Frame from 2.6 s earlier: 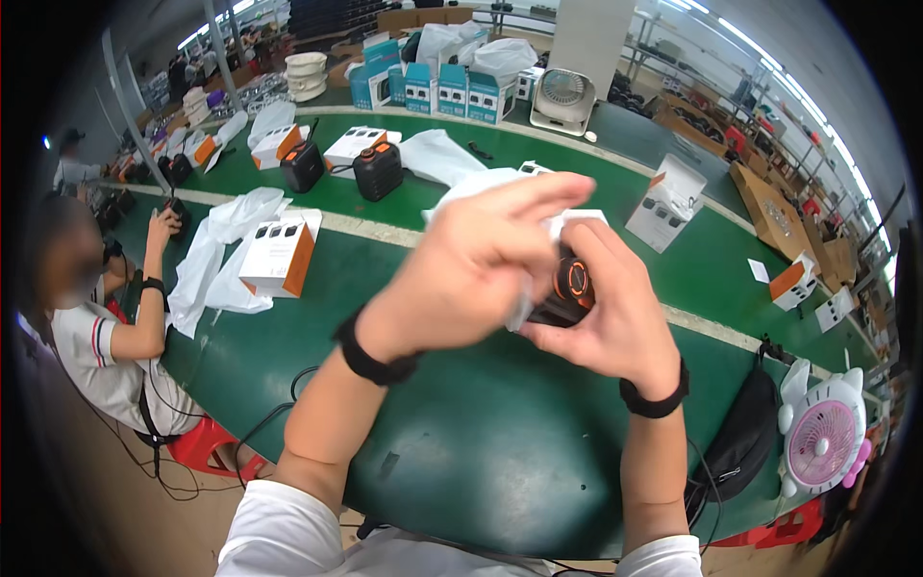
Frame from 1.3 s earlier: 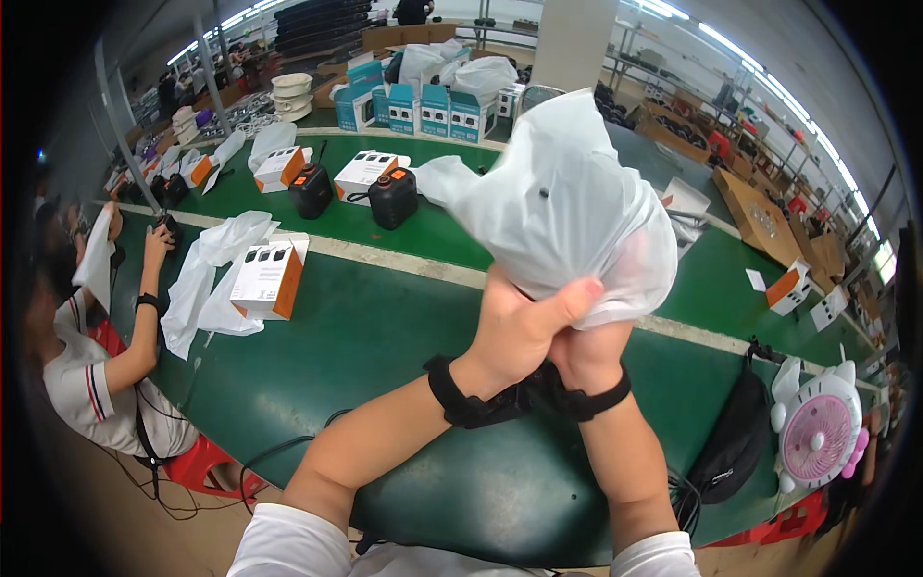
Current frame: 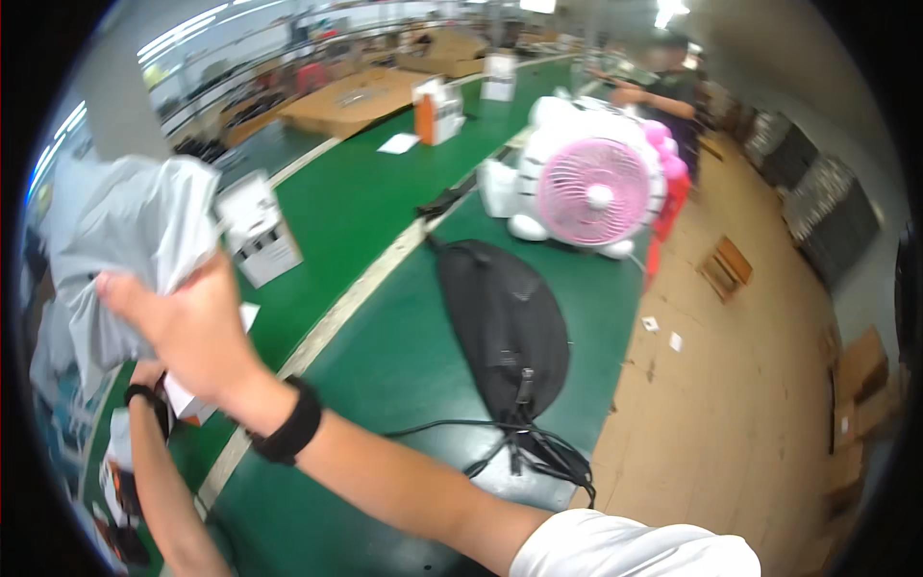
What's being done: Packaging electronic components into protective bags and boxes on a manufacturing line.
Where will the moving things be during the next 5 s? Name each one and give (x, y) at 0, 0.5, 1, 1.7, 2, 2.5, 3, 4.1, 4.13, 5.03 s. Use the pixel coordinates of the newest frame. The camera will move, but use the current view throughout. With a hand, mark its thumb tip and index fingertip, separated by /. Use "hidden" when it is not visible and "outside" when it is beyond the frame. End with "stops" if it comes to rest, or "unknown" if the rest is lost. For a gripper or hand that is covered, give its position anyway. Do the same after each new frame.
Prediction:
white plastic bag: (123, 252) (156, 490) (206, 449) (229, 235) stops
white and orange box: (195, 389) (250, 468) (232, 420) (334, 179) stops
black and orange speaker: hidden hidden hidden (127, 505) (137, 557) (99, 343) (91, 502) hidden hidden hidden
white plastic bag: (118, 493) (118, 493) (118, 493) (118, 493) (118, 493) (166, 397) (177, 541) hidden hidden (158, 487)
left hand: (183, 312)/(177, 292) (218, 507)/(174, 492) (224, 503)/(175, 495) (163, 465)/(138, 462) (203, 484)/(172, 445) (133, 409)/(132, 405) (159, 538)/(158, 528) (186, 534)/(115, 480) (187, 527)/(114, 481) (218, 494)/(134, 448)
right hand: (110, 285)/(128, 209) (143, 528)/(119, 490) (218, 493)/(180, 466) (207, 345)/(187, 316) (205, 473)/(155, 437) (132, 297)/(134, 299) (107, 476)/(94, 423) (159, 548)/(125, 491) (162, 542)/(130, 489) (169, 476)/(161, 460)

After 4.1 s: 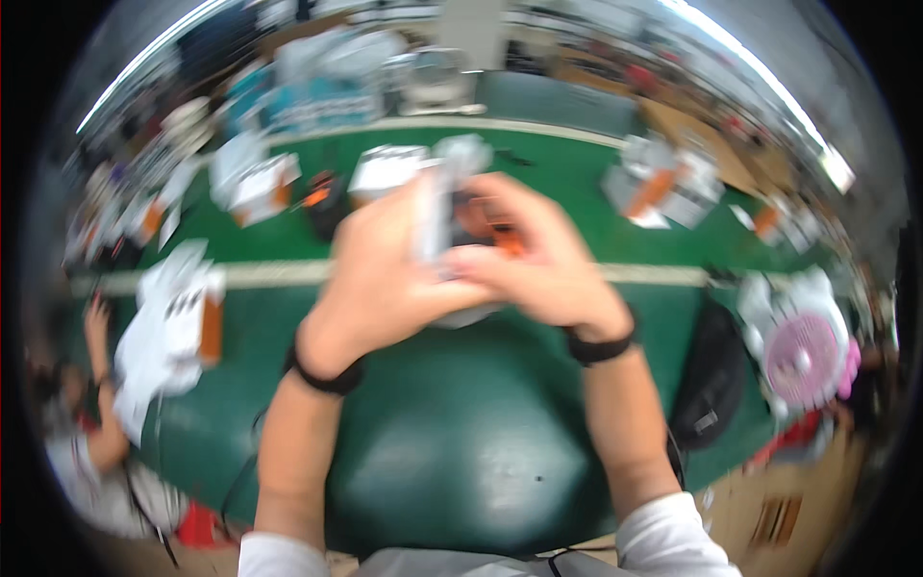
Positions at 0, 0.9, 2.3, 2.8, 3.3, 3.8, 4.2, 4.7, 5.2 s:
black and orange speaker: (485, 226) hidden hidden hidden hidden (425, 263) hidden hidden hidden
white plastic bag: (440, 209) (515, 234) (554, 223) (580, 149) (416, 234) (397, 281) (508, 241) (620, 140) (620, 140)
white and orange box: (387, 170) hidden (455, 164) (454, 282) (447, 323) (424, 314) (504, 252) (645, 167) (645, 167)
black and orange speaker: (326, 205) (326, 205) (326, 205) (326, 205) (326, 205) (326, 205) (326, 205) (326, 205) (425, 214)
white plastic bag: (235, 162) (235, 162) (235, 162) (235, 162) (235, 162) (235, 162) (235, 162) (297, 158) (295, 209)
left hand: (492, 282)/(465, 181) (485, 289)/(488, 188) (455, 146)/(423, 136) (444, 318)/(405, 287) (458, 333)/(435, 298) (448, 325)/(403, 267) (434, 324)/(413, 264) (307, 183)/(288, 179) (333, 254)/(325, 250)
right hand: (449, 265)/(445, 202) (441, 234)/(433, 218) (506, 220)/(526, 204) (579, 166)/(564, 159) (462, 237)/(452, 205) (468, 328)/(465, 257) (547, 276)/(550, 248) (456, 202)/(500, 181) (501, 210)/(514, 209)

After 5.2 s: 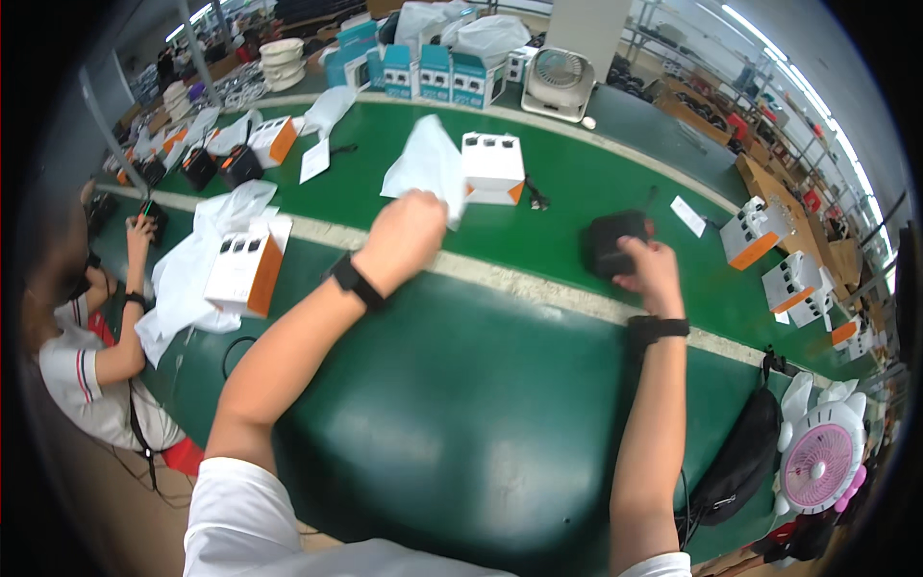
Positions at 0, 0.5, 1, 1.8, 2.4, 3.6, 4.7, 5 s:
black and orange speaker: (616, 245) (805, 314) hidden (591, 526) hidden hidden hidden hidden
white plastic bag: (427, 170) (498, 320) (573, 373) (492, 379) (671, 257) (749, 188) (609, 231) (638, 301)
white and orange box: (493, 169) (493, 169) (493, 169) (493, 169) hidden hidden (557, 265) (581, 245)
left hand: (444, 228)/(436, 220) (458, 312)/(462, 283) (528, 320)/(555, 329) (462, 238)/(472, 264) (632, 423)/(617, 360) (714, 269)/(720, 223) (698, 416)/(716, 401) (592, 302)/(620, 285)
right hand: (628, 239)/(636, 241) (794, 287)/(755, 241) (719, 373)/(721, 267) (569, 411)/(627, 296) (648, 331)/(664, 287) (775, 276)/(752, 216) (672, 279)/(661, 228) (643, 315)/(647, 263)

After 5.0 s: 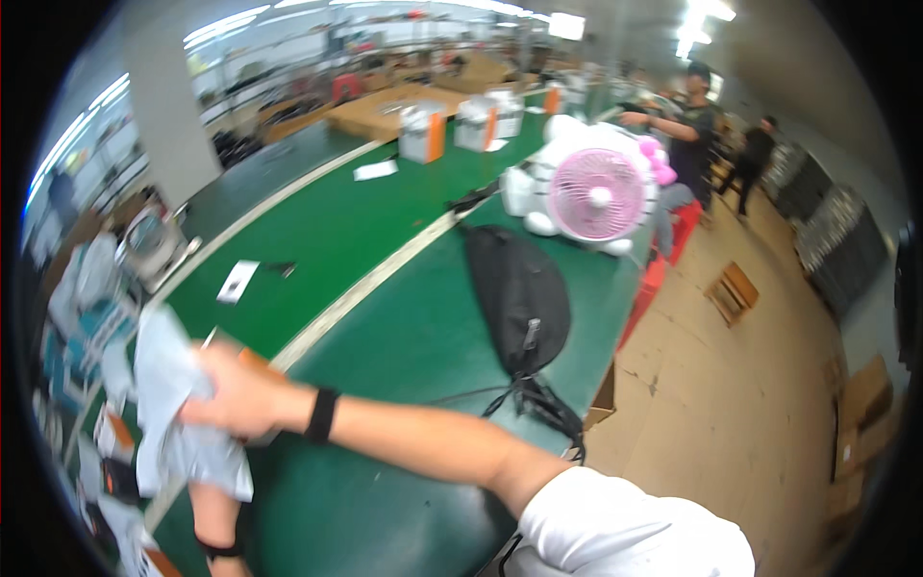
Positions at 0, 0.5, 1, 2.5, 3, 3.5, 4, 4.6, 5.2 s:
white plastic bag: (180, 411) (223, 339) (223, 319) (308, 193) (308, 193) (308, 193) (308, 193) hidden hidden
white and orange box: (231, 353) (267, 407) (276, 406) (297, 225) stops
black and orange speaker: hidden hidden hidden (130, 468) (170, 421) (171, 400) (149, 419) (99, 521) outside
white plastic bag: hidden hidden hidden hidden (119, 349) (192, 471) (156, 501) (152, 563) hidden
left hand: (237, 398)/(236, 366) (236, 445)/(228, 431) (233, 447)/(229, 434) (174, 456)/(153, 427) (162, 358)/(156, 358) (206, 523)/(202, 527) (221, 482)/(216, 477) (170, 554)/(169, 555) (175, 564)/outside
right hand: (175, 424)/(158, 390) (215, 388)/(186, 337) (189, 383)/(179, 325) (238, 411)/(198, 371) (246, 420)/(217, 379) (236, 384)/(231, 336) (212, 349)/(227, 336) (153, 516)/(116, 435) outside/(179, 548)

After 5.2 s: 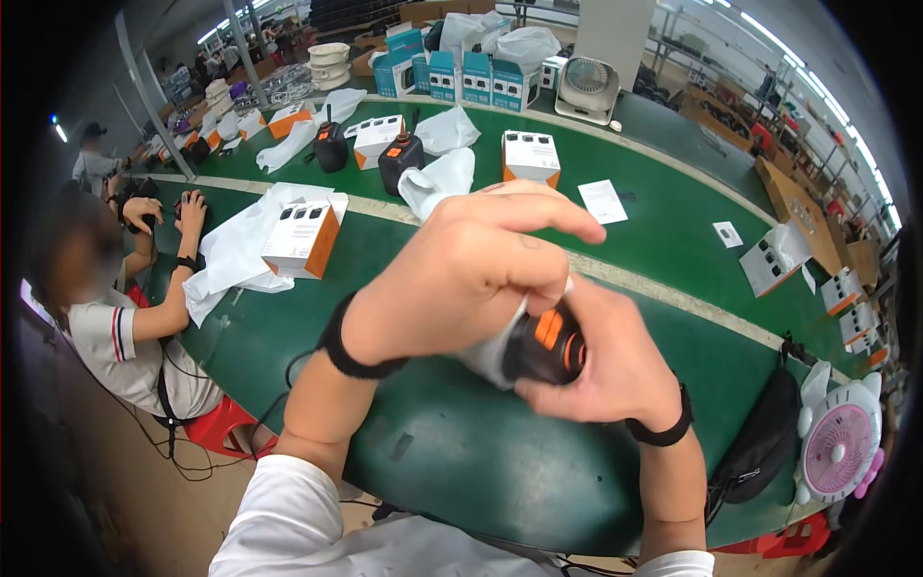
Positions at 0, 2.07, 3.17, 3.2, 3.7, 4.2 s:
white plastic bag: (498, 346) (489, 153) (703, 178) (679, 179) (594, 229) (585, 264)
white and orange box: (529, 159) (529, 159) (596, 252) (591, 277) (581, 305) (593, 290)
left hand: (538, 308)/(525, 310) (419, 145)/(461, 121) (579, 228)/(586, 218) (581, 238)/(592, 221) (546, 297)/(569, 287) (556, 309)/(565, 268)
right hand: (541, 378)/(547, 302) (637, 239)/(667, 180) (745, 205)/(725, 172) (727, 204)/(705, 170) (623, 256)/(644, 207) (590, 312)/(601, 264)

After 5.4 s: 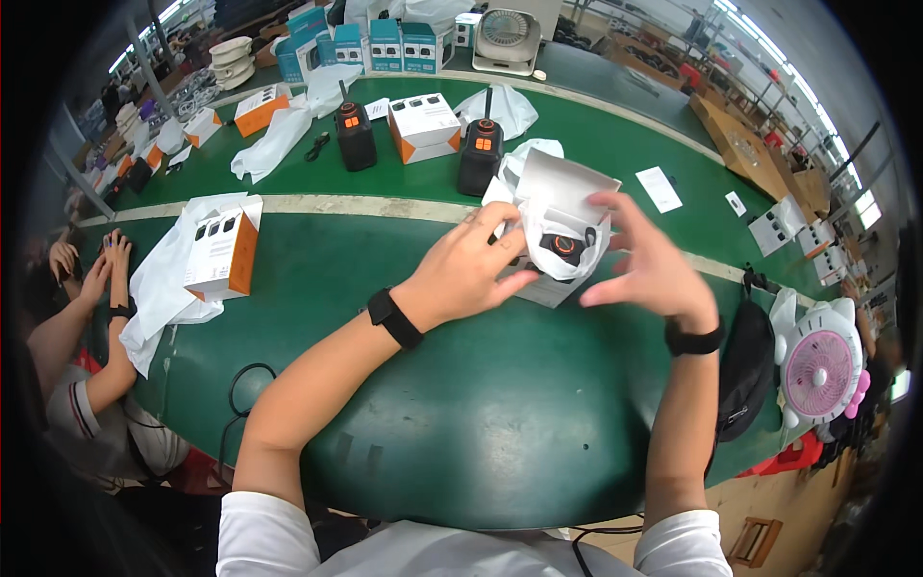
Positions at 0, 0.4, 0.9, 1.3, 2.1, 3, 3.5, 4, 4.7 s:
white plastic bag: (560, 234) (662, 166) (678, 151) (678, 151) hidden hidden hidden hidden hidden
white and orange box: (555, 238) (661, 179) (680, 172) stops
black and orange speaker: (480, 157) (480, 157) (609, 173) (708, 216) (834, 199) (838, 196) (678, 214) hidden hidden
white plastic bag: (528, 156) (528, 156) (528, 156) (678, 143) (659, 149) (696, 124) (595, 169) (754, 144) (693, 146)
left hand: (520, 281)/(525, 242) (485, 196)/(476, 170) (553, 202)/(556, 159) (647, 151)/(638, 147) (645, 166)/(640, 163) (626, 128)/(642, 99) (560, 125)/(567, 84) (611, 142)/(566, 83) (563, 121)/(570, 100)
right hand: (591, 288)/(596, 209) (654, 196)/(685, 174) (583, 202)/(591, 138) (644, 245)/(661, 223) (784, 176)/(777, 173) (782, 209)/(750, 145) (569, 249)/(598, 163) (647, 205)/(648, 162) (621, 220)/(628, 124)

